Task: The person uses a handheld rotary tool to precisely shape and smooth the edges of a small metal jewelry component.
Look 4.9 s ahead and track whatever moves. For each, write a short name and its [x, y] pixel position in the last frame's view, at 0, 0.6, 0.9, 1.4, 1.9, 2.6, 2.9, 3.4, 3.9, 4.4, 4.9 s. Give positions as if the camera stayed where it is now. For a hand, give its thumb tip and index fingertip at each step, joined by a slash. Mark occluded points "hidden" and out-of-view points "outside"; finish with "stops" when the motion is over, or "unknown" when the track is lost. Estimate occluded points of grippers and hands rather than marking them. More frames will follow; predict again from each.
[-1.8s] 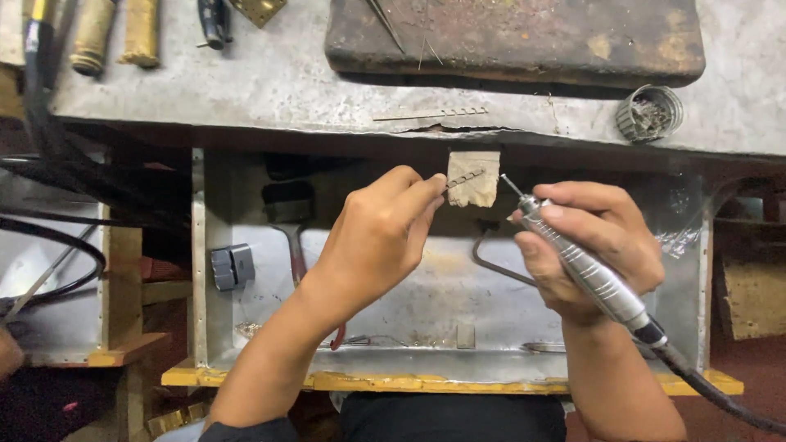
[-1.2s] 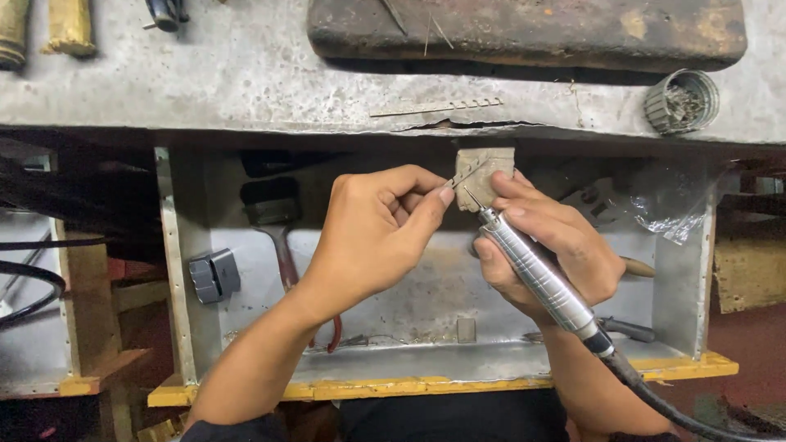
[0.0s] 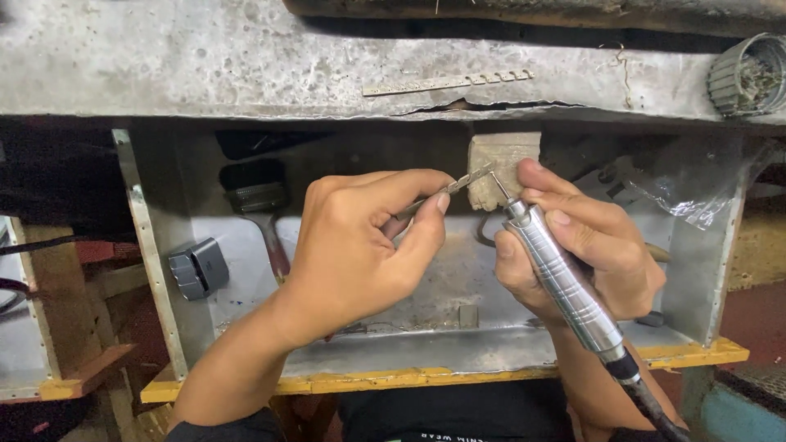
left hand: [439, 201]/[452, 198] [440, 201]/[448, 198] [441, 201]/[447, 198] [440, 200]/[449, 206] [439, 200]/[448, 206] [437, 204]/[447, 208] [436, 204]/[447, 211] [438, 203]/[445, 212] [438, 206]/[448, 209] [438, 203]/[445, 215] [441, 203]/[454, 206]

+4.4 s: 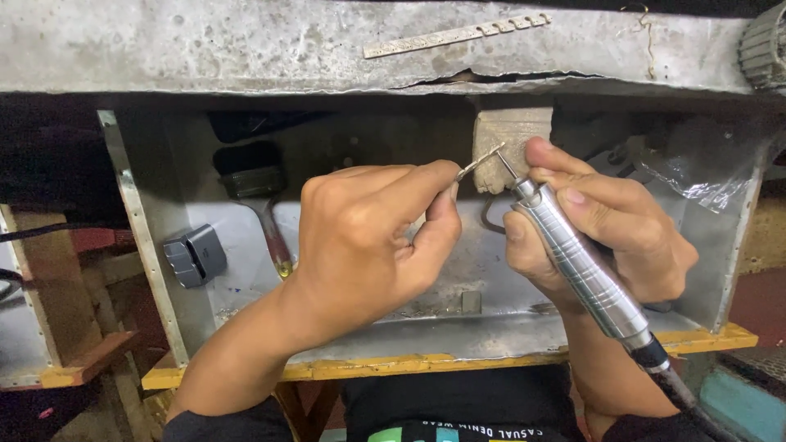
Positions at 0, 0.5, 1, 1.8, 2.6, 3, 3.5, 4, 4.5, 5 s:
left hand: [440, 186]/[448, 199] [443, 186]/[458, 189] [450, 184]/[461, 187] [451, 184]/[462, 184] [453, 182]/[465, 186] [451, 182]/[462, 186] [452, 182]/[465, 186] [449, 184]/[462, 191] [457, 184]/[467, 184] [460, 182]/[464, 179]
right hand: [504, 217]/[559, 201] [504, 213]/[559, 205] [500, 221]/[557, 208] [501, 219]/[556, 207] [502, 214]/[559, 202] [502, 214]/[555, 201] [497, 214]/[554, 201] [497, 215]/[555, 200] [521, 194]/[571, 208] [510, 229]/[564, 211]

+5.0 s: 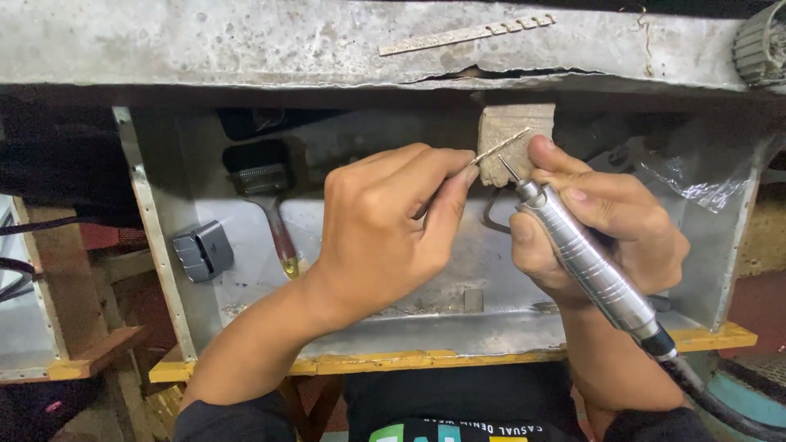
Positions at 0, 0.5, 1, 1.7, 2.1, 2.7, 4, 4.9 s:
silver handheld rotary tool: [589, 260] [579, 255] [581, 252] [582, 253] [580, 252] [586, 251] [577, 255] [576, 253]
left hand: [465, 172]/[469, 169] [468, 167]/[471, 174] [469, 169]/[474, 169] [470, 171]/[473, 168] [470, 169]/[473, 169] [469, 169]/[472, 172] [470, 170]/[474, 184] [469, 171]/[469, 187]
right hand: [513, 218]/[566, 200] [508, 211]/[562, 204] [506, 209]/[561, 193] [506, 209]/[562, 192] [507, 209]/[563, 192] [511, 209]/[566, 194] [502, 214]/[557, 202] [499, 210]/[553, 197]

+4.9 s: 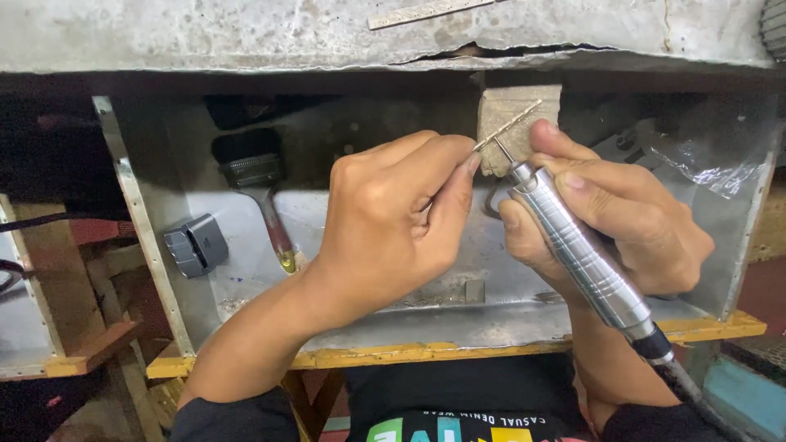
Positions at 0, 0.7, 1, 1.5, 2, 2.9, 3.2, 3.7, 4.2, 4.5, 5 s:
left hand: [467, 161]/[467, 179] [467, 161]/[467, 179] [467, 161]/[466, 175] [465, 159]/[470, 166] [465, 161]/[476, 175] [469, 159]/[470, 177] [468, 157]/[470, 179] [475, 157]/[478, 171] [471, 160]/[453, 190] stops
right hand: [499, 202]/[558, 188] [502, 204]/[563, 190] [503, 205]/[563, 188] [506, 201]/[566, 187] [513, 218]/[577, 190] [500, 213]/[562, 194] [501, 208]/[561, 192] [511, 194]/[570, 189] [503, 205]/[565, 194] [501, 210]/[561, 191] [500, 206]/[563, 186]

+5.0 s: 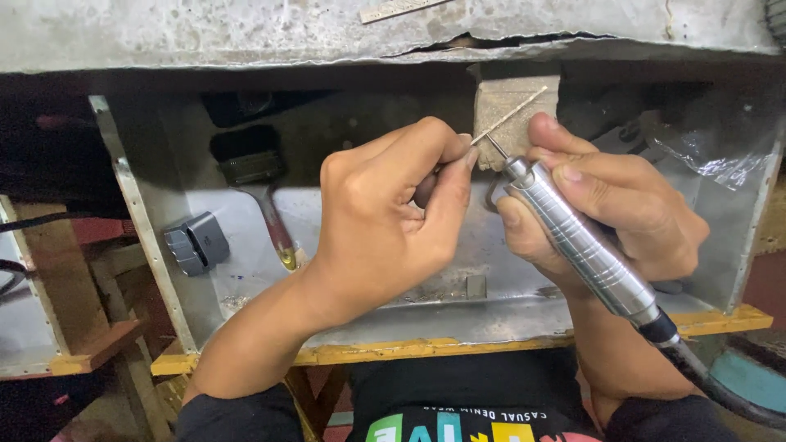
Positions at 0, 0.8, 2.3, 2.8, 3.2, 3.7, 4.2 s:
left hand: [462, 153]/[447, 184] [462, 153]/[447, 184] [458, 153]/[459, 172] [460, 153]/[465, 172] [458, 153]/[460, 176] [466, 151]/[457, 159] [457, 153]/[452, 172]
right hand: [497, 200]/[559, 180] [498, 200]/[560, 183] [501, 205]/[561, 183] [505, 208]/[561, 183] [501, 211]/[562, 184] [511, 211]/[567, 185] [505, 201]/[564, 183]

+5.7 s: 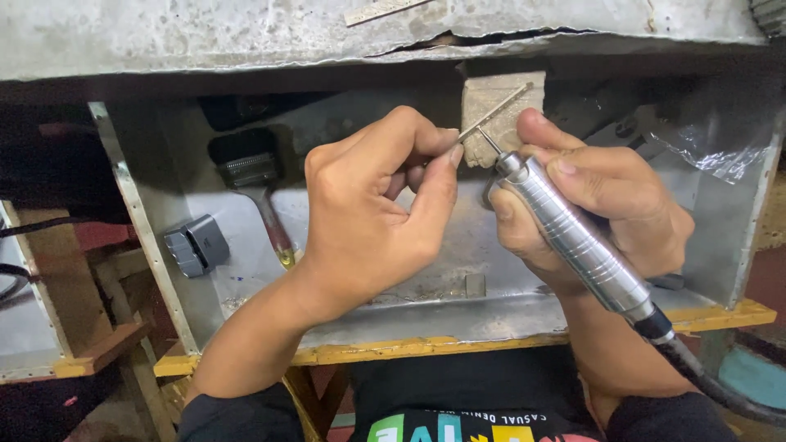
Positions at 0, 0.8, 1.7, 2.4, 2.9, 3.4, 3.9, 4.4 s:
silver handheld rotary tool: [575, 237] [578, 235] [594, 239] [594, 210] [597, 209] [579, 205] [586, 205] [592, 203]
thin notched metal strip: [476, 125] [473, 125] [268, 97] hidden hidden [356, 240] stops
left hand: [444, 152]/[436, 174] [444, 152]/[435, 174] [205, 161]/[232, 156] [340, 192]/[354, 180] [295, 188]/[299, 177] [334, 176]/[337, 188] [341, 169]/[339, 189] [344, 167]/[343, 188]
right hand: [493, 194]/[554, 175] [498, 200]/[557, 172] [525, 196]/[579, 167] [554, 184]/[581, 147] [557, 183]/[572, 151] [546, 192]/[558, 119] [553, 197]/[559, 122] [554, 192]/[566, 117]

